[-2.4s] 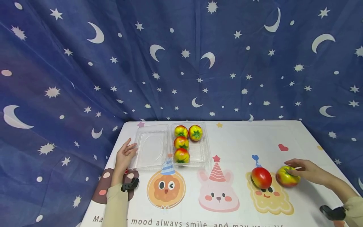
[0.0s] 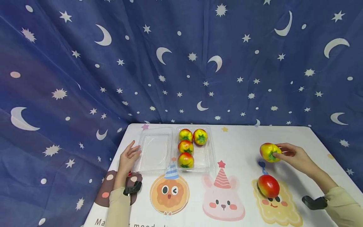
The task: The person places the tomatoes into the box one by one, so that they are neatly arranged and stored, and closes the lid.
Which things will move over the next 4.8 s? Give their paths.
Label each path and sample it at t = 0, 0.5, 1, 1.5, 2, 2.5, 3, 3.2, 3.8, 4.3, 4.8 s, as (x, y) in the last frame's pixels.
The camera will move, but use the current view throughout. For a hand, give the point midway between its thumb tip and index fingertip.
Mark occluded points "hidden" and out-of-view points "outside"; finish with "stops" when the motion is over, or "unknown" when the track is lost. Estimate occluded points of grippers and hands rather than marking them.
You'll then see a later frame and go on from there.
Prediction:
red and yellow tomato: (271, 153) (251, 144) (226, 140) (209, 140) (203, 143) (201, 148) stops
right hand: (274, 150) (253, 141) (228, 138) (211, 137) (205, 141) (204, 145) (204, 146) (205, 145) (221, 145) (260, 166) (273, 176)

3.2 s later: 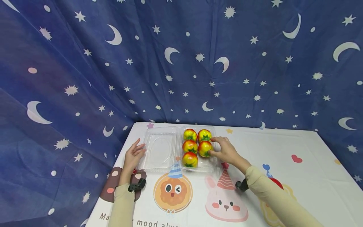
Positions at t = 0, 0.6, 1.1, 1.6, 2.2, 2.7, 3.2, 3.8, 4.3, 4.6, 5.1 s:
red and yellow tomato: (275, 185) (275, 185) (275, 185) (275, 185) (275, 189) (274, 183) (272, 176) (260, 163) (241, 152) (226, 152) (211, 157)
right hand: (209, 146) (225, 146) (264, 168) (278, 178) (277, 188) (273, 182) (268, 175) (259, 161) (241, 150) (226, 149) (211, 154)

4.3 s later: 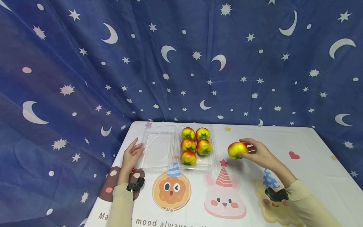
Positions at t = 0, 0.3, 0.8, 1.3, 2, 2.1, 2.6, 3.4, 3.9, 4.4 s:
red and yellow tomato: (238, 150) (223, 150) (208, 154) (207, 157) stops
clear plastic hinged box lid: (158, 148) (158, 148) (158, 148) (158, 148) (158, 148) (158, 148) (158, 148) (156, 142) (161, 135) (167, 132)
left hand: (140, 143) (140, 143) (140, 143) (140, 143) (140, 143) (140, 143) (140, 141) (135, 130) (139, 119) (150, 114)
right hand: (238, 147) (224, 147) (208, 152) (206, 155) (205, 156) (206, 154) (214, 152) (215, 154) stops

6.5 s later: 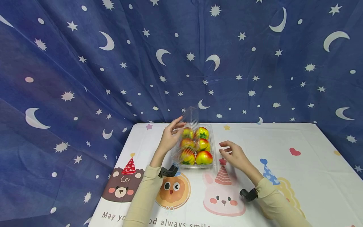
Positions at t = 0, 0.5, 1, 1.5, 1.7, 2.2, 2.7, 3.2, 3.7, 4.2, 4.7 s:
clear plastic hinged box lid: (189, 134) (194, 137) (195, 141) (196, 142) stops
left hand: (183, 122) (190, 127) (194, 131) (196, 132) (197, 133) (198, 134) stops
right hand: (219, 148) (220, 139) (218, 131) (214, 126) (213, 125) (209, 123) (209, 126) (209, 126) (208, 126) (213, 132) (215, 152)

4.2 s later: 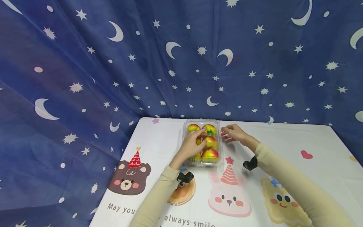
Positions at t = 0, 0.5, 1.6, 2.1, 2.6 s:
right hand: (221, 130) (222, 151) (221, 167) stops

